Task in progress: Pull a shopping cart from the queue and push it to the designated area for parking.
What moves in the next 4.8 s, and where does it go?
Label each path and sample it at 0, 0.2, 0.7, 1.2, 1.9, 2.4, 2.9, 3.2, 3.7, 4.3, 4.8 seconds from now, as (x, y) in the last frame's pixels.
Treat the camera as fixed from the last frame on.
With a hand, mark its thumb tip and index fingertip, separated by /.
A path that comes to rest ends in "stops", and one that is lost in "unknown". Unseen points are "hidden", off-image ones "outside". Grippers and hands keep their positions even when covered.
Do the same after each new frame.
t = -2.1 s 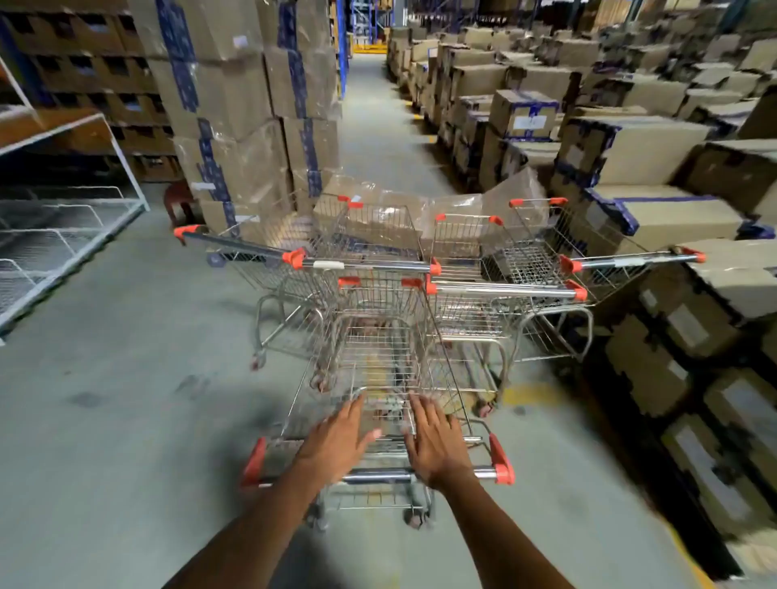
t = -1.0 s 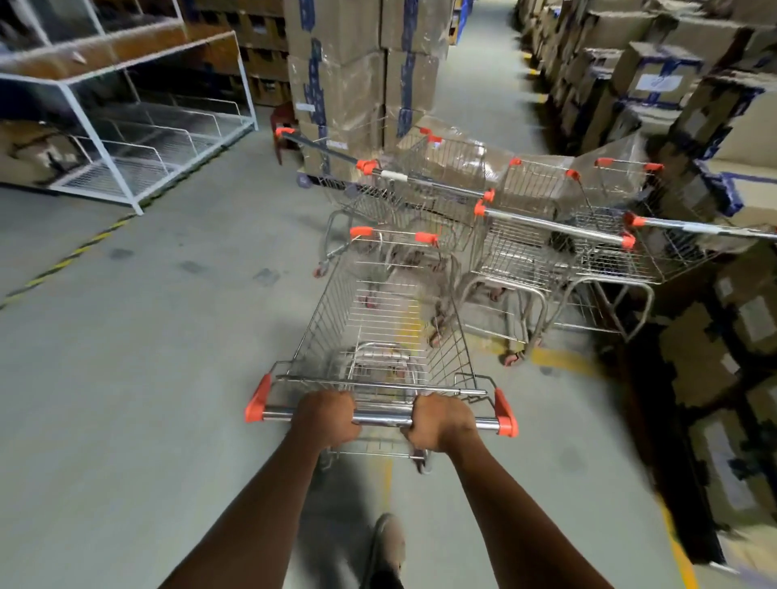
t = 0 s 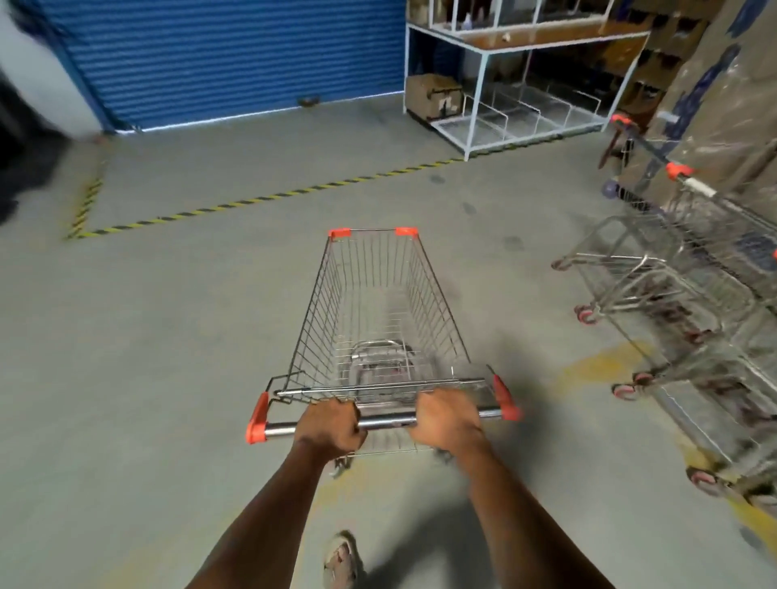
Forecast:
wire shopping cart with two orange front corner caps: (376, 334) (325, 359) (184, 367) (96, 298) (55, 190) (10, 149) outside outside outside (8, 74) (9, 70)
left hand: (365, 427)/(350, 426) (325, 471)/(309, 468) (211, 470)/(196, 476) (114, 379)/(103, 388) (59, 246)/(55, 253) (23, 191)/(19, 198) (1, 154)/outside outside (1, 115)/outside (6, 101)/(3, 104) (8, 95)/(5, 100)
right hand: (407, 425)/(428, 417) (370, 457)/(390, 448) (266, 443)/(280, 436) (166, 361)/(183, 358) (95, 238)/(105, 234) (52, 187)/(63, 183) (29, 151)/(38, 151) (22, 133)/(33, 134) (21, 111)/(30, 112) (23, 96)/(33, 99) (25, 93)/(34, 95)

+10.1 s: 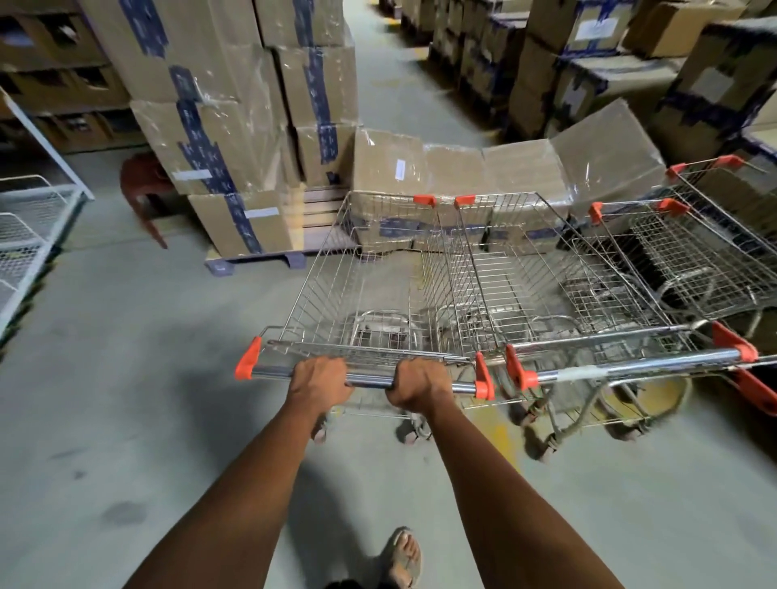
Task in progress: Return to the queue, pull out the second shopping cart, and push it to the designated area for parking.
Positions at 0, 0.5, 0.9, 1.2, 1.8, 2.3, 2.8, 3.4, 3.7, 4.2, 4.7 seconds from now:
wire shopping cart with orange front right corner cap: (382, 301) (345, 346) (323, 416) (302, 512) outside hidden hidden hidden hidden hidden hidden
left hand: (347, 383)/(334, 378) (343, 496)/(325, 492) outside outside outside unknown
right hand: (394, 384)/(404, 388) (394, 486)/(408, 475) outside outside outside unknown

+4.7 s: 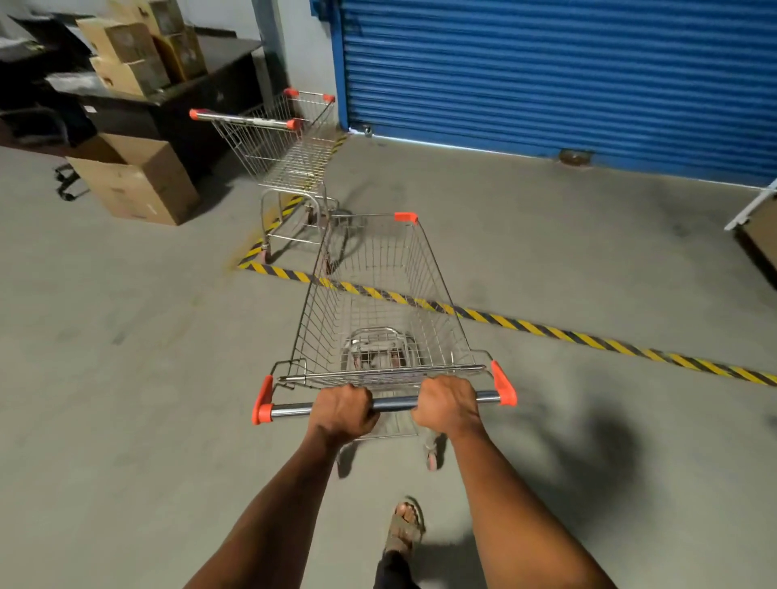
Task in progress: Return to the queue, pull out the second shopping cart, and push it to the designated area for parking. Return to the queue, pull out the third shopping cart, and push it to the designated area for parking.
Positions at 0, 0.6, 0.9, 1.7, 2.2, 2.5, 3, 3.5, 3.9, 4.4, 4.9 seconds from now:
wire shopping cart with orange front right corner cap: (379, 318) (362, 189) (351, 152) (365, 100) (366, 94) (362, 92) (355, 99) (355, 99) hidden hidden hidden
left hand: (378, 408)/(358, 409) (354, 257)/(342, 259) (344, 212)/(334, 214) (352, 144)/(346, 146) (355, 139)/(349, 142) (359, 137)/(355, 140) (408, 125)/(414, 124) (492, 199)/(520, 184) (604, 329)/(660, 321) outside unknown
right hand: (424, 408)/(430, 407) (386, 258)/(392, 260) (370, 213)/(377, 215) (372, 146)/(377, 150) (374, 144)/(381, 148) (376, 144)/(382, 146) (413, 142)/(421, 139) (511, 198)/(533, 222) (628, 331)/(673, 376) outside unknown

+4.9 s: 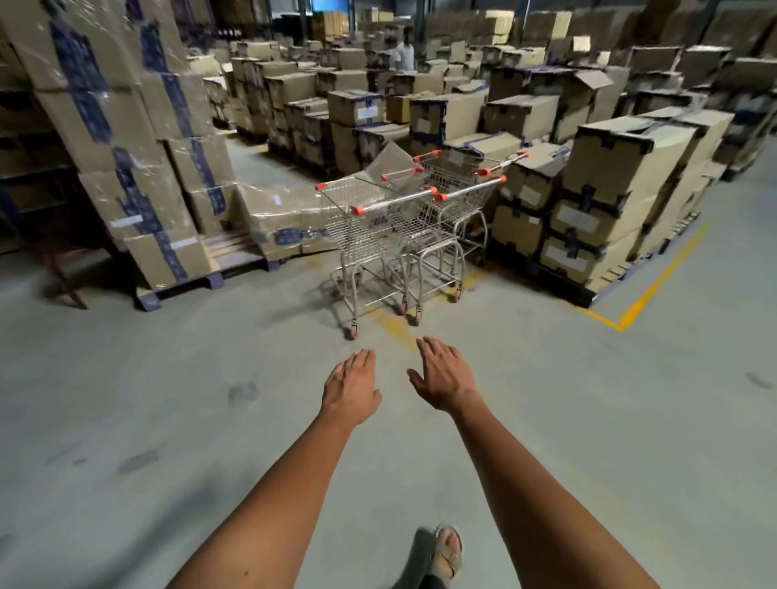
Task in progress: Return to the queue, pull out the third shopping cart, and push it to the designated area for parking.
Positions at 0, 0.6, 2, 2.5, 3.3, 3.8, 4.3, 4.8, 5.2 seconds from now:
wire shopping cart with orange front left corner cap: (374, 240) (374, 240) (362, 230) (355, 229) (337, 235) (333, 242) (329, 256) (331, 283) (340, 309)
left hand: (379, 385)/(369, 346) (400, 252)/(394, 233) (396, 203)/(389, 204) (392, 204)/(385, 207) (380, 208)/(374, 210) (377, 213)/(373, 216) (389, 226)/(385, 230) (421, 248)/(416, 253) (444, 257)/(443, 263)
right hand: (409, 368)/(422, 343) (424, 243)/(431, 232) (405, 200)/(410, 200) (403, 198)/(406, 199) (389, 204)/(392, 203) (386, 210)/(389, 211) (396, 222)/(397, 224) (421, 237)/(419, 237) (441, 246)/(437, 247)

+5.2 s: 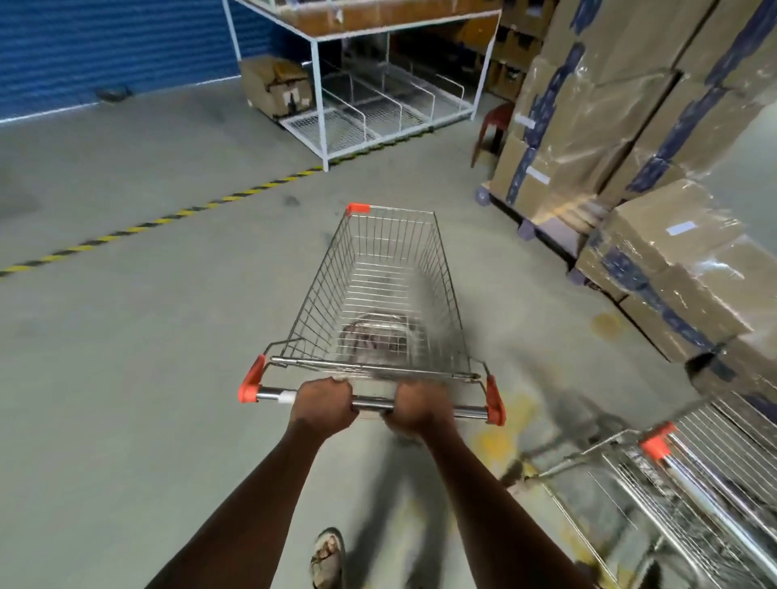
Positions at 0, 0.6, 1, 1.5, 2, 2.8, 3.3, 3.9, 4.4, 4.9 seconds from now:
wire shopping cart with orange front left corner cap: (384, 310) (270, 365) (168, 351) (21, 309) outside outside outside outside outside outside
left hand: (353, 403)/(340, 401) (304, 476)/(280, 480) (215, 449)/(200, 459) (71, 392)/(59, 403) outside outside outside outside outside outside
right hand: (386, 400)/(404, 401) (333, 451)/(343, 438) (249, 420)/(261, 408) (110, 369)/(127, 359) outside/(8, 296) outside outside outside outside outside

